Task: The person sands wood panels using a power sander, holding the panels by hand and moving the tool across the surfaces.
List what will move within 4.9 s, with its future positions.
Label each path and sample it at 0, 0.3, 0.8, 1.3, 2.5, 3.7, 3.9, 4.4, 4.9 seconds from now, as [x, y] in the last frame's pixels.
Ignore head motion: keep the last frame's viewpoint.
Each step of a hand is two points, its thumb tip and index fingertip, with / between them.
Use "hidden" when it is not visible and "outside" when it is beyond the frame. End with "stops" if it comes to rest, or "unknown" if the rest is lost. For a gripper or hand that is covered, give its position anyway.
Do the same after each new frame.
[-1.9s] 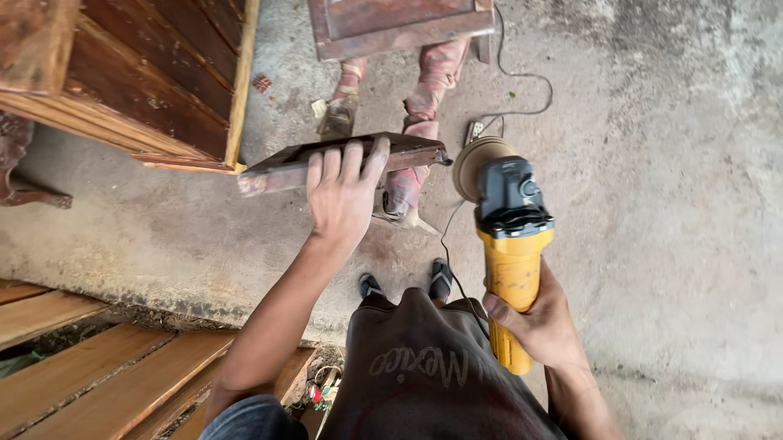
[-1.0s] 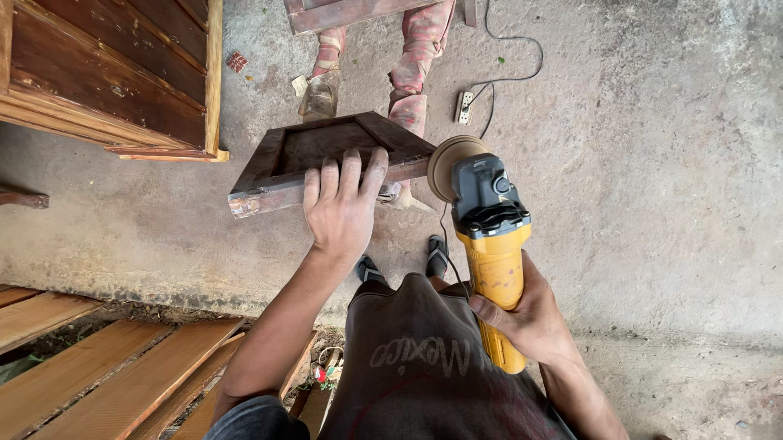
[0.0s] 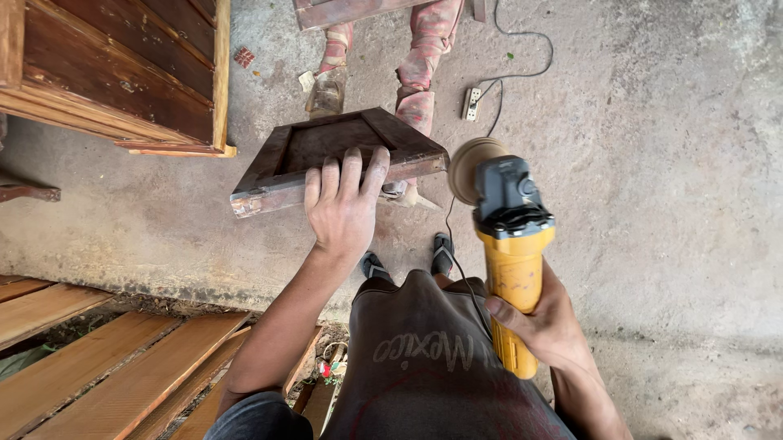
yellow and black power sander: [513, 242] [502, 245] [510, 243] [495, 235] [527, 289] [702, 197] [701, 167] [677, 145] [754, 84]
wooden cabinet door with knob: [335, 154] [336, 154] [330, 149] [317, 143] [368, 182] [300, 114] [357, 134] [368, 134] [371, 140]
left hand: [371, 174]/[380, 147] [370, 174]/[378, 147] [362, 164]/[370, 135] [346, 150]/[354, 120] [401, 253]/[400, 232] [213, 177]/[216, 157] [266, 173]/[263, 161] [310, 154]/[297, 158] [298, 158]/[288, 165]
right hand: [486, 306]/[498, 257] [482, 308]/[496, 258] [477, 303]/[492, 258] [465, 289]/[479, 248] [504, 345]/[514, 313] [680, 221]/[676, 215] [684, 187]/[674, 182] [647, 170]/[638, 157] [723, 95]/[754, 82]

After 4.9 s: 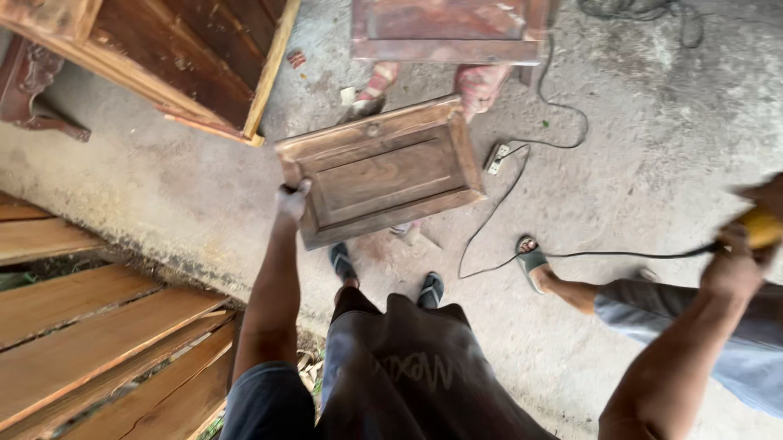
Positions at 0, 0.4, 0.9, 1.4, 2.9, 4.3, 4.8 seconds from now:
wooden cabinet door with knob: [384, 174] [387, 161] [381, 152] stops
wooden panel with reddish, white-streaked back: [447, 22] [447, 22] [447, 22] [447, 22] [447, 22] [452, 105] [383, 194]
left hand: [309, 173]/[299, 177] [308, 146]/[303, 144] [306, 162]/[299, 142] [276, 233]/[275, 233] [335, 246]/[329, 256] [394, 133]/[398, 112] [383, 270]/[370, 250]
right hand: [727, 229]/[760, 225] [457, 296]/[479, 288] [423, 328]/[439, 331] [466, 309]/[479, 307] [558, 39]/[579, 19] [572, 91]/[572, 94] [511, 154]/[494, 124]

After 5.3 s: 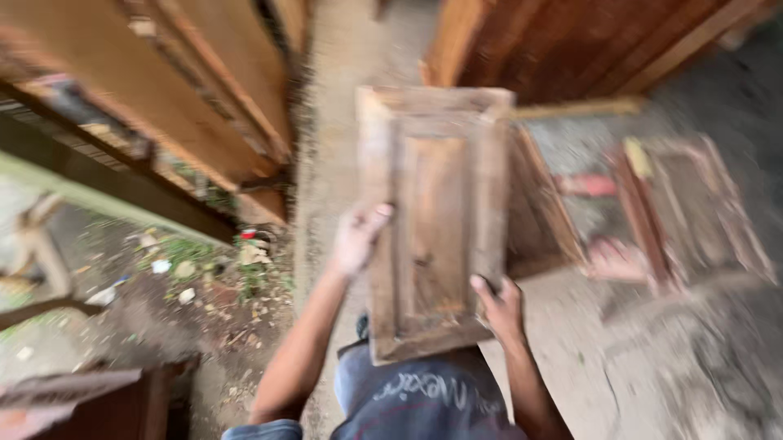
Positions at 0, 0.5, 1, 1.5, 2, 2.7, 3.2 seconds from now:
wooden cabinet door with knob: [533, 208] [524, 197] [531, 202] [685, 214] [682, 211] [659, 205] [659, 205]
wooden panel with reddish, white-streaked back: [437, 222] [426, 205] [457, 183] [525, 212] [531, 219] [525, 209] [525, 209]
left hand: [389, 211]/[393, 210] [376, 200]/[376, 200] [385, 207]/[382, 211] [478, 194]/[477, 202] [492, 220]/[477, 213] [368, 273]/[359, 270] [325, 263]/[310, 255]
right hand: [477, 281]/[482, 284] [551, 219]/[572, 212] [579, 205]/[575, 221] [731, 215]/[734, 242] [733, 227]/[750, 236] [518, 316]/[553, 310] [439, 287]/[448, 275]

